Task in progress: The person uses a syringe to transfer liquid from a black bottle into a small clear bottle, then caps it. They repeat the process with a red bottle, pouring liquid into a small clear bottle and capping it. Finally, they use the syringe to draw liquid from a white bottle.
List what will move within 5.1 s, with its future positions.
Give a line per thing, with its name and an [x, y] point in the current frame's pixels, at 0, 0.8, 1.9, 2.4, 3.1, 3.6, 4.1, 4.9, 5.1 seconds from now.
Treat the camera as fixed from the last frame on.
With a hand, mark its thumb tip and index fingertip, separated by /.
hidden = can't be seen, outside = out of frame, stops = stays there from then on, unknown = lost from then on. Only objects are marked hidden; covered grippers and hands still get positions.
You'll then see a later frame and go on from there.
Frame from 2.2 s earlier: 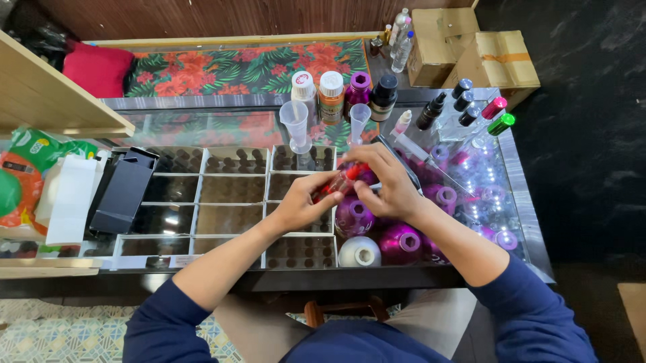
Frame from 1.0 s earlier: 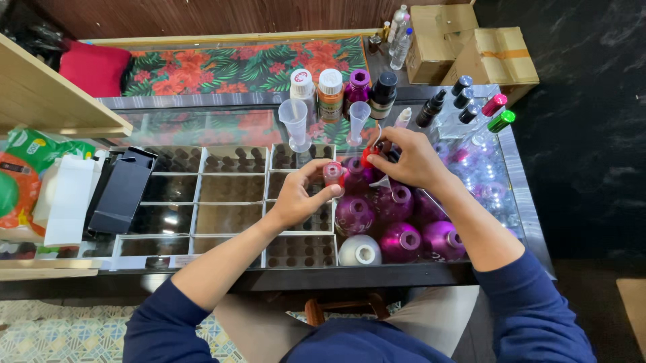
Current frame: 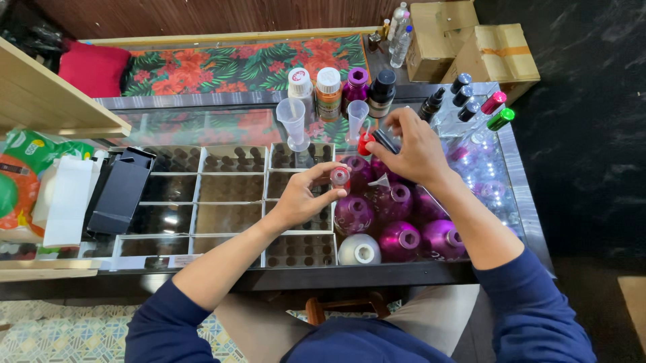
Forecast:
small translucent funnel: [382, 180] [363, 154] [344, 170] stops
large translucent measuring cylinder: [294, 123] [294, 123] [294, 123] [298, 123] [310, 137] stops
left hand: [346, 191]/[345, 165] [344, 190]/[344, 162] [264, 119]/[255, 118] [303, 137]/[283, 116] [321, 147]/[306, 123] [321, 147]/[315, 132] [319, 146]/[320, 133] [315, 142]/[322, 135] [315, 143]/[322, 134]
right hand: [369, 148]/[386, 124] [366, 163]/[361, 153] [337, 184]/[340, 153] [341, 180]/[342, 163] [343, 177]/[340, 167] stops

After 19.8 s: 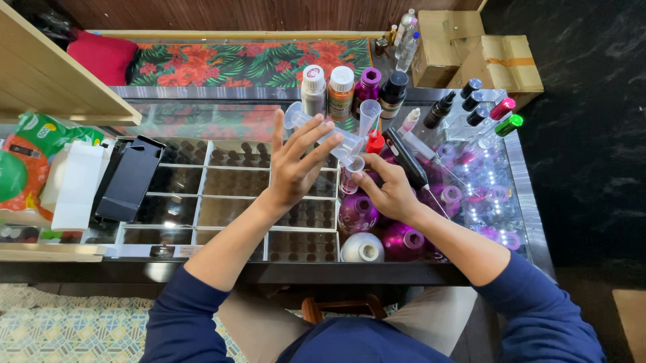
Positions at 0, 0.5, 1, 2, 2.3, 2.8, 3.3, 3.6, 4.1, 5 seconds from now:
red spray pump with dip tube: [373, 134] [373, 134] [373, 134] [373, 134] [373, 134] [373, 134] [373, 134] [373, 134] [373, 134] [383, 144]
small translucent funnel: [355, 164] [355, 164] [355, 164] [355, 164] [355, 164] [355, 165] [354, 165] [365, 160] [339, 148] [320, 120]
large translucent measuring cylinder: [324, 133] [323, 133] [323, 133] [324, 132] [323, 131] [323, 136] [323, 144] [324, 147] [327, 150] [320, 125]
left hand: [331, 141]/[343, 136] [331, 141]/[343, 136] [331, 142]/[343, 135] [329, 142]/[347, 140] [329, 142]/[347, 140] [331, 146]/[316, 118] [321, 155]/[328, 127] [324, 160]/[334, 132] [334, 162]/[334, 130] [324, 137]/[310, 109]
right hand: [357, 172]/[351, 164] [358, 172]/[350, 164] [357, 173]/[350, 164] [358, 173]/[350, 164] [357, 173]/[350, 164] [359, 171]/[349, 152] [362, 174]/[358, 164] [372, 168]/[369, 162] [377, 182]/[359, 146] [371, 149]/[378, 148]

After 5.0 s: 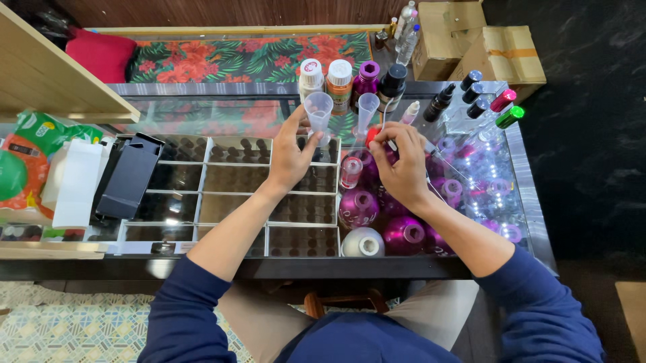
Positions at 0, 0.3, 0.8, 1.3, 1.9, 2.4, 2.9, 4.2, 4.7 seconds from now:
red spray pump with dip tube: [382, 137] [389, 141] [403, 134] [400, 139] [361, 165] [353, 163] [354, 165] [355, 167] [362, 179]
left hand: [322, 132]/[308, 103] [320, 135]/[299, 101] [359, 190]/[355, 156] [356, 182]/[354, 159] [358, 186]/[354, 160] [355, 184]/[355, 156] [357, 187]/[358, 156] [354, 187]/[352, 166] [345, 192]/[349, 185]
right hand: [370, 143]/[377, 142] [394, 141]/[383, 136] [419, 126]/[401, 127] [416, 132]/[396, 131] [362, 174]/[359, 135] [354, 170]/[351, 151] [352, 171]/[351, 155] [358, 171]/[346, 157] [356, 183]/[359, 171]

